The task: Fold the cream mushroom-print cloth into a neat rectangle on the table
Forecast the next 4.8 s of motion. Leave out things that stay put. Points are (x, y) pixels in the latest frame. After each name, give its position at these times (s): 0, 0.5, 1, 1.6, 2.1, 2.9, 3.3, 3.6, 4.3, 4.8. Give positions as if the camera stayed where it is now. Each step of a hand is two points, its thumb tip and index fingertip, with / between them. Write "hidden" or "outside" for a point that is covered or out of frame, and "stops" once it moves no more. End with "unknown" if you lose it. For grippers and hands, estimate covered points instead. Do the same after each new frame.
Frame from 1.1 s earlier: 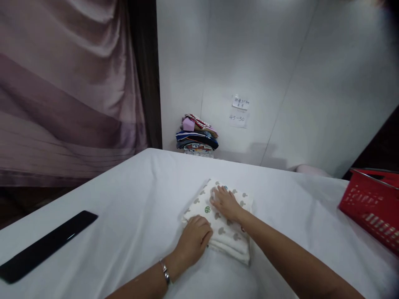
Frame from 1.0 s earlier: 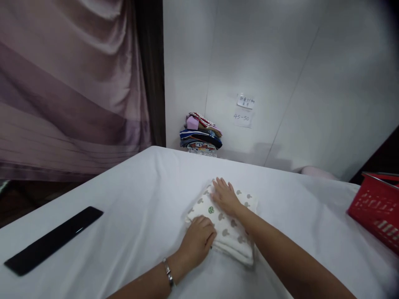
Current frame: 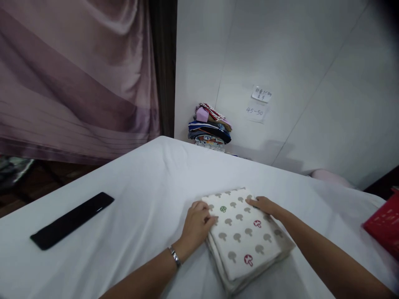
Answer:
cream mushroom-print cloth: (244, 235) (244, 232) (253, 231) (238, 186) (236, 211) (233, 213) stops
left hand: (216, 217)/(211, 224) (209, 213)/(194, 198) unknown

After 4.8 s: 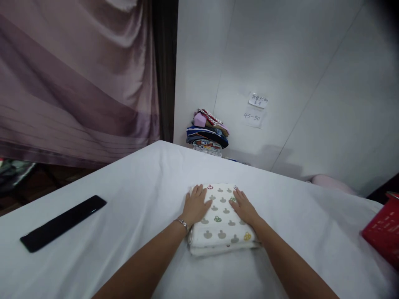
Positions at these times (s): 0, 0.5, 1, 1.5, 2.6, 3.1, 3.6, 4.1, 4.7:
cream mushroom-print cloth: (222, 218) (224, 218) (224, 215) (227, 226) (222, 210) stops
left hand: (210, 201)/(207, 190) (200, 192)/(189, 186) (201, 195)/(195, 191) (193, 202)/(198, 190) (191, 227)/(203, 220) (201, 233)/(206, 222) (206, 229)/(214, 224) (209, 225)/(216, 224) (209, 221)/(212, 216)
right hand: (231, 202)/(232, 192) (234, 187)/(239, 186) unknown

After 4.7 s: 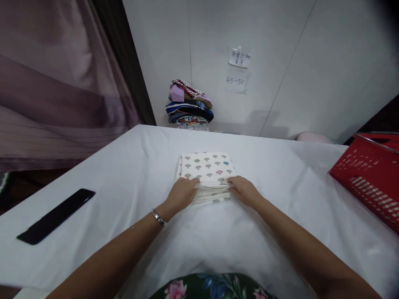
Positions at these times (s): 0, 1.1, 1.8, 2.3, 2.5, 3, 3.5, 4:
left hand: (196, 188)/(199, 184) (197, 194)/(199, 193) (201, 192)/(202, 195) (200, 197)/(202, 199) (200, 195)/(202, 197) (199, 197)/(204, 198) (202, 194)/(206, 197) (203, 200)/(205, 202)
right hand: (233, 188)/(227, 183) (239, 189)/(234, 190) (231, 188)/(229, 191) (231, 191)/(229, 193) (227, 192)/(226, 193) (231, 194)/(228, 196) (231, 195)/(226, 196) (231, 196)/(224, 195)

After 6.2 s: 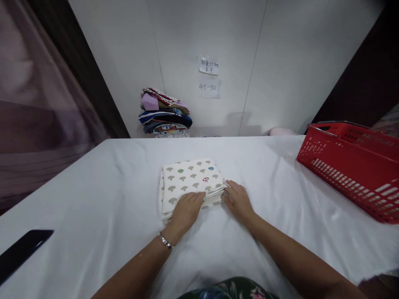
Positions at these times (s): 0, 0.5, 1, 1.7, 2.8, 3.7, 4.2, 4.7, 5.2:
left hand: (200, 202)/(205, 195) (201, 200)/(204, 192) (203, 203)/(205, 195) (202, 206)/(203, 201) (165, 180)/(163, 182) (167, 192)/(160, 205) (167, 195)/(160, 202) (186, 206)/(184, 209) (186, 212)/(184, 208)
right hand: (225, 196)/(222, 190) (225, 196)/(222, 192) (228, 195)/(223, 188) (226, 198)/(225, 184) (226, 197)/(224, 184) (225, 196)/(225, 183) (226, 196)/(226, 183) (228, 197)/(224, 186) (228, 197)/(225, 187)

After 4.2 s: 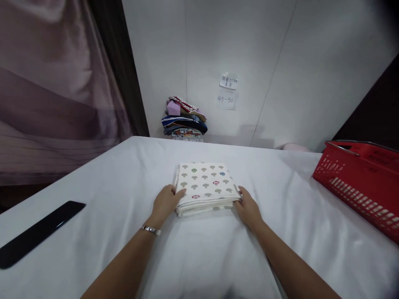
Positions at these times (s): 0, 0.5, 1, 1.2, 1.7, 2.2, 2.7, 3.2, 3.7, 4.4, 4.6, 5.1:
left hand: (183, 188)/(176, 194) (200, 201)/(197, 204) (199, 206)/(197, 203) (200, 204)/(196, 205) (221, 169)/(220, 167) (223, 164)/(219, 164) (223, 163)/(218, 165) (223, 164)/(219, 161) (204, 173)/(203, 166) (182, 207)/(185, 200) (180, 206)/(185, 201) (189, 211)/(191, 202)
right hand: (238, 199)/(238, 187) (239, 200)/(236, 189) (239, 200)/(237, 190) (238, 200)/(237, 191) (237, 200)/(235, 189) (237, 200)/(235, 187) (238, 199)/(237, 184) (237, 200)/(232, 191) (238, 200)/(232, 190) (238, 200)/(231, 190) (238, 200)/(231, 190) (238, 199)/(239, 187)

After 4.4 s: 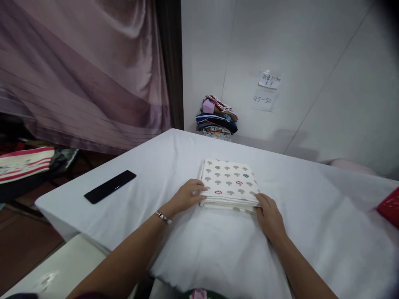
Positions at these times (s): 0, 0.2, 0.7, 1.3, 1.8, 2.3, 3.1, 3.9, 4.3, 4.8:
left hand: (205, 197)/(208, 191) (203, 196)/(208, 192) (210, 201)/(213, 194) (261, 196)/(261, 201) (238, 203)/(245, 196) (223, 199)/(231, 199) (229, 203)/(232, 203) (229, 203)/(232, 203) (231, 205)/(232, 207) (233, 203)/(232, 206)
right hand: (260, 206)/(255, 194) (261, 207)/(255, 195) (261, 206)/(264, 194) (262, 205)/(263, 194) (262, 206)/(262, 195) (260, 205)/(254, 193) (252, 208)/(248, 206) (249, 208)/(244, 204) stops

